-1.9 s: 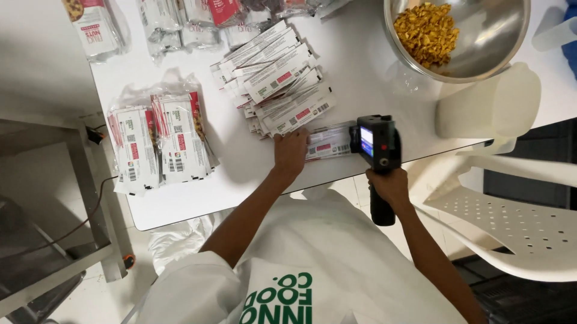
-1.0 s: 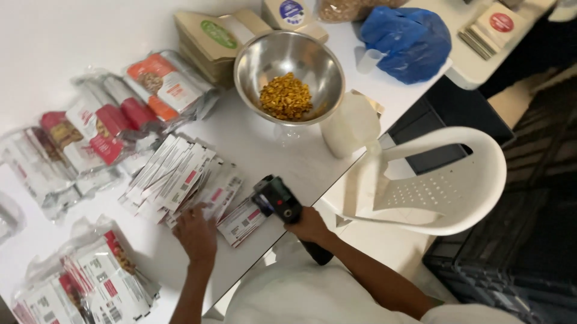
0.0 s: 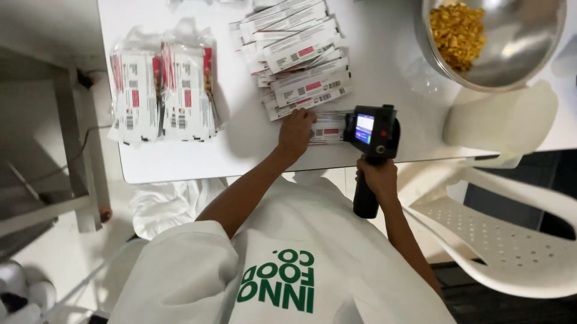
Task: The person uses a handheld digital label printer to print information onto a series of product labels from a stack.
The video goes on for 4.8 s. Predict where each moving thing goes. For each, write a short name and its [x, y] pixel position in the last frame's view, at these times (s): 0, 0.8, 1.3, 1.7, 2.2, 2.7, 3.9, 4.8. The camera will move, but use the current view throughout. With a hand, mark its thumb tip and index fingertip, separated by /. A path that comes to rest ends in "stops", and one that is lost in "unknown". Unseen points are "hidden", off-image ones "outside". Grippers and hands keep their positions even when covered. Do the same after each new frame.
black handheld label printer: [375, 137] [379, 139] [350, 137] [340, 137] [345, 138] [369, 138] [392, 135] [388, 139]
white and red label pouch: [328, 129] [324, 127] [299, 95] [295, 93] hidden hidden hidden hidden
white and red label pouch: hidden hidden [311, 129] [309, 130] [291, 96] hidden hidden hidden
white and red label pouch: hidden hidden hidden hidden [308, 130] [306, 105] hidden hidden
white and red label pouch: hidden hidden hidden hidden hidden hidden [323, 126] [290, 101]
left hand: [310, 132]/[312, 123] [304, 129]/[304, 126] [290, 110]/[288, 105] [299, 133]/[300, 125] [296, 124]/[296, 112] [284, 108]/[281, 102] [300, 126]/[304, 120] [312, 138]/[305, 134]
right hand: [352, 167]/[360, 166] [358, 169]/[363, 169] [337, 170]/[339, 171] [329, 170]/[333, 170] [332, 170]/[335, 173] [350, 169]/[354, 172] [368, 164]/[374, 163] [362, 170]/[370, 168]

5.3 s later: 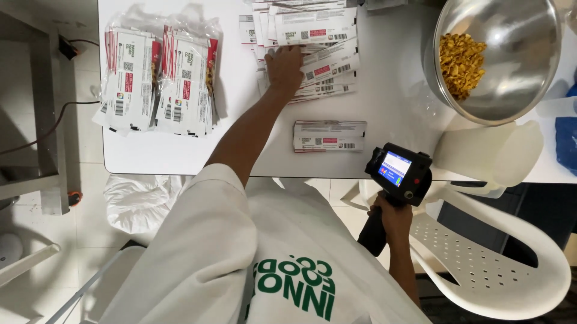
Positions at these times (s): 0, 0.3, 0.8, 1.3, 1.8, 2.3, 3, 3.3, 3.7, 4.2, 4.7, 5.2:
black handheld label printer: [401, 175] [400, 169] [358, 159] [401, 166] [363, 160] [395, 162] [394, 164] [356, 158] [366, 160] [389, 163] [367, 160] [356, 158]
white and red label pouch: [321, 67] [325, 88] [325, 88] [325, 88] hidden hidden hidden hidden hidden hidden hidden hidden
white and red label pouch: [329, 136] [334, 134] [319, 145] [337, 140] [298, 100] [298, 100] hidden hidden hidden hidden hidden hidden
white and red label pouch: hidden hidden hidden hidden [323, 146] [333, 145] [301, 108] hidden hidden hidden hidden hidden
white and red label pouch: hidden hidden hidden hidden hidden hidden [334, 144] [309, 106] [309, 106] [309, 106] [309, 106] hidden
white and red label pouch: hidden hidden hidden hidden hidden hidden hidden [321, 144] [325, 143] [330, 145] [327, 144] [302, 104]
left hand: [300, 75]/[299, 63] [326, 153]/[337, 127] [309, 150]/[312, 140] [313, 141]/[311, 140] [311, 150]/[313, 141] [315, 147]/[316, 145] [313, 144]/[317, 143] [309, 146]/[316, 135] [307, 148]/[310, 139] [307, 146]/[311, 139] [307, 144]/[310, 141] [313, 146]/[315, 136]
right hand: [377, 196]/[379, 200] [370, 195]/[375, 186] [345, 192]/[347, 194] [372, 192]/[374, 195] [346, 190]/[351, 196] [371, 191]/[372, 194] [370, 193]/[373, 194] [340, 191]/[346, 191] [350, 191]/[352, 193] [365, 191]/[367, 193] [350, 190]/[352, 192] [339, 191]/[342, 194]

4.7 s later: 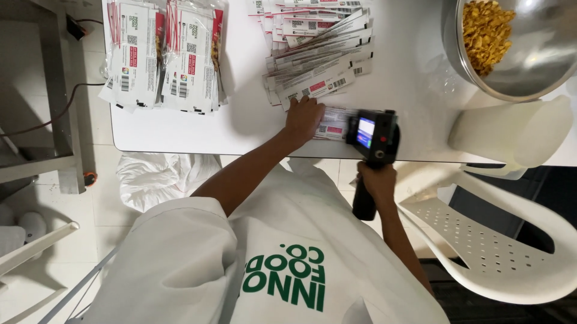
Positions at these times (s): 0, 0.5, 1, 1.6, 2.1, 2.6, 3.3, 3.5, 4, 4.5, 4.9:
black handheld label printer: [375, 139] [364, 137] [365, 137] [385, 140] [379, 139] [377, 136] [362, 136] [397, 143] [360, 131] [412, 144] [360, 135]
white and red label pouch: [334, 123] [308, 80] [308, 80] [308, 80] hidden hidden hidden hidden hidden hidden hidden
white and red label pouch: hidden [326, 124] [327, 123] [335, 122] [313, 77] hidden hidden hidden hidden hidden hidden
white and red label pouch: hidden hidden hidden hidden hidden [333, 122] [313, 87] [313, 87] hidden hidden hidden
white and red label pouch: hidden hidden hidden hidden hidden hidden [326, 123] [338, 124] [318, 72] hidden hidden
white and red label pouch: hidden hidden hidden hidden hidden hidden hidden hidden [323, 120] [338, 121] [304, 70]
left hand: [313, 124]/[316, 120] [319, 124]/[321, 115] [314, 124]/[317, 115] [312, 122]/[314, 121] [317, 118]/[319, 108] [312, 118]/[314, 116] [311, 125]/[314, 117] [317, 127]/[315, 123] [316, 123]/[320, 111] [318, 125]/[319, 120] [316, 121]/[321, 110]
right hand: [357, 170]/[359, 172] [345, 172]/[348, 175] [348, 168]/[351, 171] [357, 170]/[360, 171] [357, 171]/[359, 173] [360, 165]/[362, 166] [348, 165]/[351, 167] [372, 172]/[375, 174] [346, 164]/[350, 165] [381, 173]/[385, 174] [346, 167]/[348, 168]

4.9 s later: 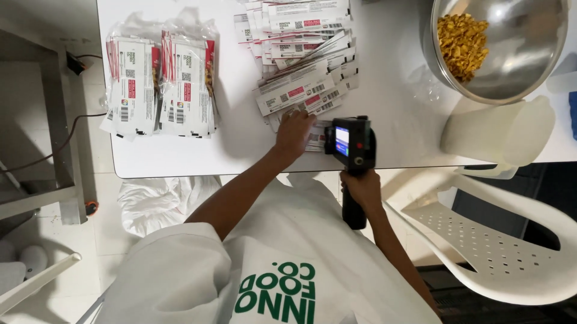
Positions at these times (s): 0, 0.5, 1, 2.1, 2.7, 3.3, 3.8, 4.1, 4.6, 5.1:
black handheld label printer: [352, 147] [352, 146] [358, 145] [384, 152] [394, 151] [375, 144] [359, 145] [348, 144] [403, 151] [358, 146]
white and red label pouch: [317, 137] [317, 136] [322, 136] [315, 102] [299, 96] hidden hidden hidden hidden hidden
white and red label pouch: hidden hidden hidden [324, 138] [330, 135] [302, 96] hidden hidden hidden hidden
white and red label pouch: hidden hidden hidden hidden hidden [329, 135] [308, 97] [307, 98] [307, 98] hidden
white and red label pouch: hidden hidden hidden hidden hidden hidden [319, 137] [316, 136] [332, 124] [295, 106]
left hand: [310, 136]/[313, 126] [306, 135]/[308, 126] [306, 134]/[308, 126] [298, 106]/[295, 91] [311, 137]/[309, 139] [308, 139]/[310, 135] [309, 128]/[311, 116] [311, 139]/[311, 129] [309, 130]/[307, 125] [308, 140]/[310, 135]
right hand: [341, 178]/[344, 179] [339, 177]/[341, 179] [342, 179]/[344, 182] [363, 180]/[365, 179] [367, 179]/[370, 182] [361, 174]/[366, 176] [346, 176]/[348, 179] [339, 175]/[342, 178] [374, 179]/[376, 182] [347, 175]/[351, 176]

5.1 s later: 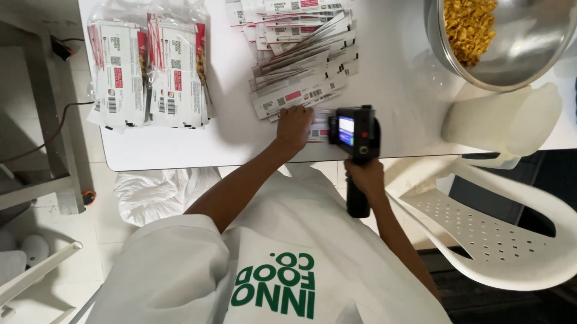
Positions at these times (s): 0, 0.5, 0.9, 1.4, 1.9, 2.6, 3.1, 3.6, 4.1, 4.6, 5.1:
black handheld label printer: [357, 136] [404, 140] [350, 133] [404, 140] [349, 132] [409, 137] [350, 131] [422, 145] [350, 139] [410, 145] [352, 142]
white and red label pouch: [320, 126] [323, 100] [299, 87] hidden hidden hidden hidden hidden hidden hidden hidden
white and red label pouch: hidden [327, 128] [314, 125] [330, 116] [298, 85] hidden hidden hidden hidden hidden hidden
white and red label pouch: hidden hidden hidden [325, 135] [313, 127] [332, 108] [303, 87] [303, 87] hidden hidden hidden
white and red label pouch: hidden hidden hidden hidden hidden [322, 132] [317, 128] [337, 136] [297, 88] [297, 88] hidden
white and red label pouch: hidden hidden hidden hidden hidden hidden hidden hidden [317, 136] [337, 125] [306, 88]
white and red label pouch: hidden hidden hidden hidden hidden hidden hidden hidden hidden [328, 145] [318, 135]
left hand: [306, 129]/[308, 123] [300, 104]/[299, 102] [305, 132]/[307, 121] [306, 123]/[305, 116] [306, 129]/[309, 116] [310, 120]/[307, 111] [306, 129]/[311, 120] [316, 135]/[319, 132] [310, 135]/[312, 124] [322, 119]/[316, 120] [305, 138]/[309, 131]
right hand: [345, 165]/[349, 166] [372, 171]/[376, 172] [340, 166]/[344, 166] [377, 170]/[379, 172] [337, 167]/[340, 171] [378, 168]/[381, 170] [341, 165]/[343, 166] [382, 175]/[393, 172] [338, 174]/[344, 171] [380, 175]/[383, 175] [344, 176]/[347, 175]

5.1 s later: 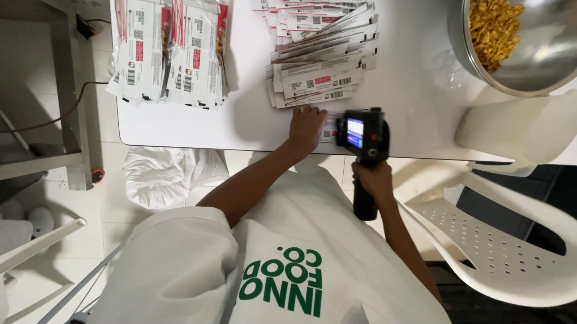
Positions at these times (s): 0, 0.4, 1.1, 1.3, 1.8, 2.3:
black handheld label printer: [364, 136] [427, 144] [370, 130] [409, 134] [392, 136] [362, 137]
white and red label pouch: [330, 128] [349, 118] [317, 87] [317, 87] hidden hidden
white and red label pouch: hidden hidden [334, 125] [344, 122] [324, 77] [323, 77]
left hand: [317, 129]/[321, 122] [324, 125]/[325, 117] [318, 123]/[322, 115] [323, 126]/[322, 124] [321, 115]/[322, 100] [319, 126]/[319, 118]
right hand: [353, 169]/[356, 168] [395, 174]/[394, 165] [358, 164]/[360, 163] [385, 165]/[390, 163] [372, 169]/[374, 171] [354, 170]/[355, 174]

